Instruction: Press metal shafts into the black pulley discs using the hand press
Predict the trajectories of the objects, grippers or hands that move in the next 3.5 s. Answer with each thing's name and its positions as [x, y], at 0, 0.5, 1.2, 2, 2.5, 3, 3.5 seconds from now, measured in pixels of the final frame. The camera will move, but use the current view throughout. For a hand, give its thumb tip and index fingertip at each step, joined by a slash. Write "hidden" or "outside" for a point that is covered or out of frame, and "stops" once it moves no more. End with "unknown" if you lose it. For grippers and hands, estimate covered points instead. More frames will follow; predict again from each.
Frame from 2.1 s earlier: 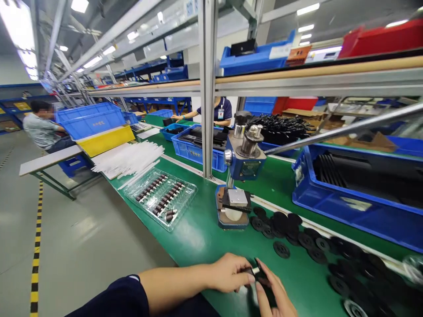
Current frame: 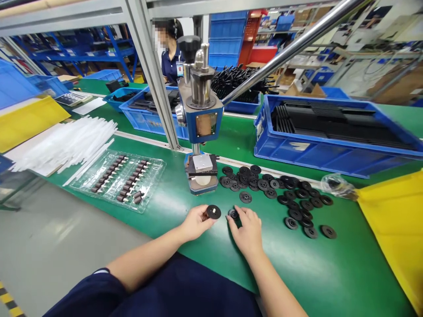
metal shaft with dark brown sleeve: [208, 214] [210, 217] [210, 221] [208, 220] [207, 221] [209, 220] [202, 206]
black pulley disc: [213, 212] [216, 216] [216, 221] [213, 220] [213, 221] [215, 221] [210, 212]
small black pulley hub: [233, 214] [233, 214] [217, 223] [214, 222] [214, 223] [216, 222] [212, 213]
left hand: [218, 219]/[216, 217] [220, 224]/[219, 221] [215, 226]/[223, 217] [215, 223]/[221, 219] [216, 225]/[221, 218] [215, 225]/[221, 220] [213, 213]/[208, 205]
right hand: [229, 216]/[235, 207] [229, 216]/[236, 209] [215, 229]/[220, 216] [212, 227]/[217, 218] [211, 227]/[216, 217] [213, 227]/[218, 217] [242, 222]/[239, 213]

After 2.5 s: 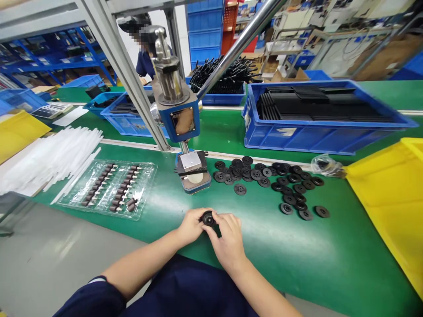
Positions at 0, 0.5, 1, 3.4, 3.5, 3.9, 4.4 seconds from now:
steel press lever with red knob: [238, 48] [238, 48] [238, 48] hidden [262, 135] [256, 142] [253, 138]
metal shaft with dark brown sleeve: [203, 218] [205, 218] [195, 205] [179, 151] stops
black pulley disc: [209, 218] [210, 218] [204, 210] [184, 150] stops
small black pulley hub: [210, 220] [212, 218] [205, 211] hidden hidden hidden hidden
left hand: [212, 221]/[216, 214] [212, 221]/[217, 215] [206, 211]/[201, 202] [192, 153]/[193, 149] stops
right hand: [207, 225]/[211, 214] [208, 224]/[213, 213] [237, 214]/[234, 206] unknown

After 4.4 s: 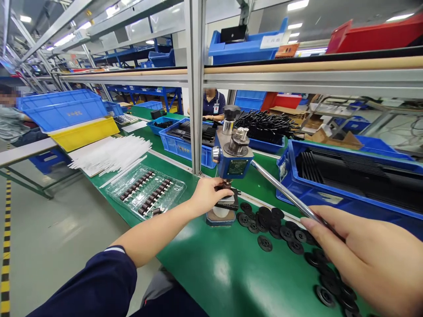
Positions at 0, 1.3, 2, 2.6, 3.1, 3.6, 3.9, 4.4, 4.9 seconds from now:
steel press lever with red knob: [295, 201] [283, 200] [275, 201] [272, 200] [273, 202] [387, 129] stops
metal shaft with dark brown sleeve: [221, 187] [221, 187] [220, 189] [220, 188] [221, 187] [233, 241] [236, 272] [238, 279] [232, 277]
black pulley disc: [225, 187] [227, 188] [226, 189] [226, 188] [226, 187] [232, 241] [235, 274] [236, 277] [240, 288]
small black pulley hub: hidden hidden hidden hidden hidden [234, 242] [239, 275] [240, 279] [245, 290]
left hand: [233, 192]/[232, 187] [233, 192]/[231, 188] [233, 193]/[230, 188] [234, 193]/[229, 188] [234, 192]/[228, 188] [226, 231]/[229, 235] [233, 263]/[240, 271] [230, 264]/[235, 272] [231, 272]/[238, 273]
right hand: [305, 220]/[302, 219] [296, 225]/[291, 221] [287, 227]/[284, 217] [282, 226]/[281, 218] [281, 226]/[284, 221] [266, 277]/[284, 242] [238, 290]/[245, 267] [248, 299]/[253, 275] [257, 303]/[251, 296]

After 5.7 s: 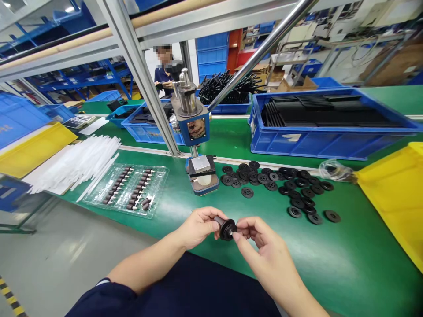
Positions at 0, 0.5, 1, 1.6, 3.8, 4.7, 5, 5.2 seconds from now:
metal shaft with dark brown sleeve: [220, 224] [221, 228] [221, 224] [212, 214] hidden hidden hidden hidden
black pulley disc: [227, 230] [227, 231] [229, 230] [218, 216] hidden hidden hidden hidden
small black pulley hub: [231, 232] [229, 233] [233, 230] [220, 217] hidden hidden hidden hidden
metal shaft with dark brown sleeve: hidden hidden hidden hidden hidden [145, 194] [152, 195] [191, 214]
black pulley disc: hidden hidden hidden hidden hidden hidden [252, 212] [236, 221]
left hand: [221, 226]/[226, 219] [219, 225]/[225, 221] [223, 226]/[225, 219] [216, 212]/[217, 211] [147, 208]/[148, 203] [151, 195]/[149, 193] [159, 198]/[158, 193] [196, 221]/[196, 212]
right hand: [236, 232]/[238, 229] [239, 234]/[237, 231] [240, 232]/[237, 224] [243, 229]/[243, 218] unknown

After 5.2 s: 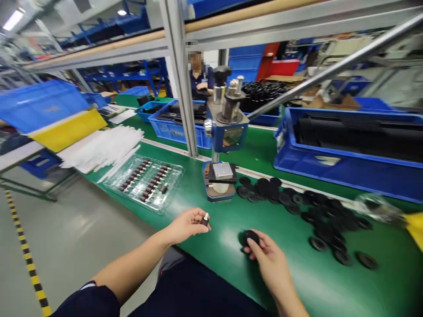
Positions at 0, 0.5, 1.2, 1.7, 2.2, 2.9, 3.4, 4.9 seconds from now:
metal shaft with dark brown sleeve: [205, 220] [239, 252] [236, 241] [225, 234] [225, 237] [225, 243] [223, 243] [211, 176]
black pulley disc: [251, 239] [246, 245] [238, 243] [230, 234] [230, 237] [231, 244] [230, 244] [218, 180]
small black pulley hub: hidden hidden hidden [285, 253] [273, 249] [234, 245] [231, 246] [220, 182]
left hand: [210, 229]/[209, 219] [244, 266]/[242, 256] [239, 253]/[237, 248] [235, 247]/[233, 242] [234, 249]/[235, 245] [236, 252]/[240, 243] [233, 249]/[241, 243] [218, 183]/[214, 175]
right hand: [249, 239]/[250, 232] [248, 253]/[245, 240] [246, 270]/[246, 241] [284, 259]/[286, 253] [266, 249]/[278, 243] [229, 250]/[235, 237] [230, 251]/[234, 238] [261, 243]/[261, 237]

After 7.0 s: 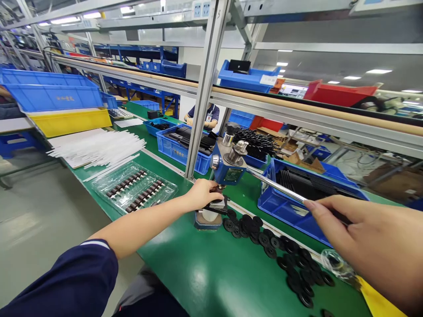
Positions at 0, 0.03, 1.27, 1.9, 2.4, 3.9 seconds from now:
steel press lever with red knob: hidden hidden [272, 201] [267, 204] [264, 206] [250, 207]

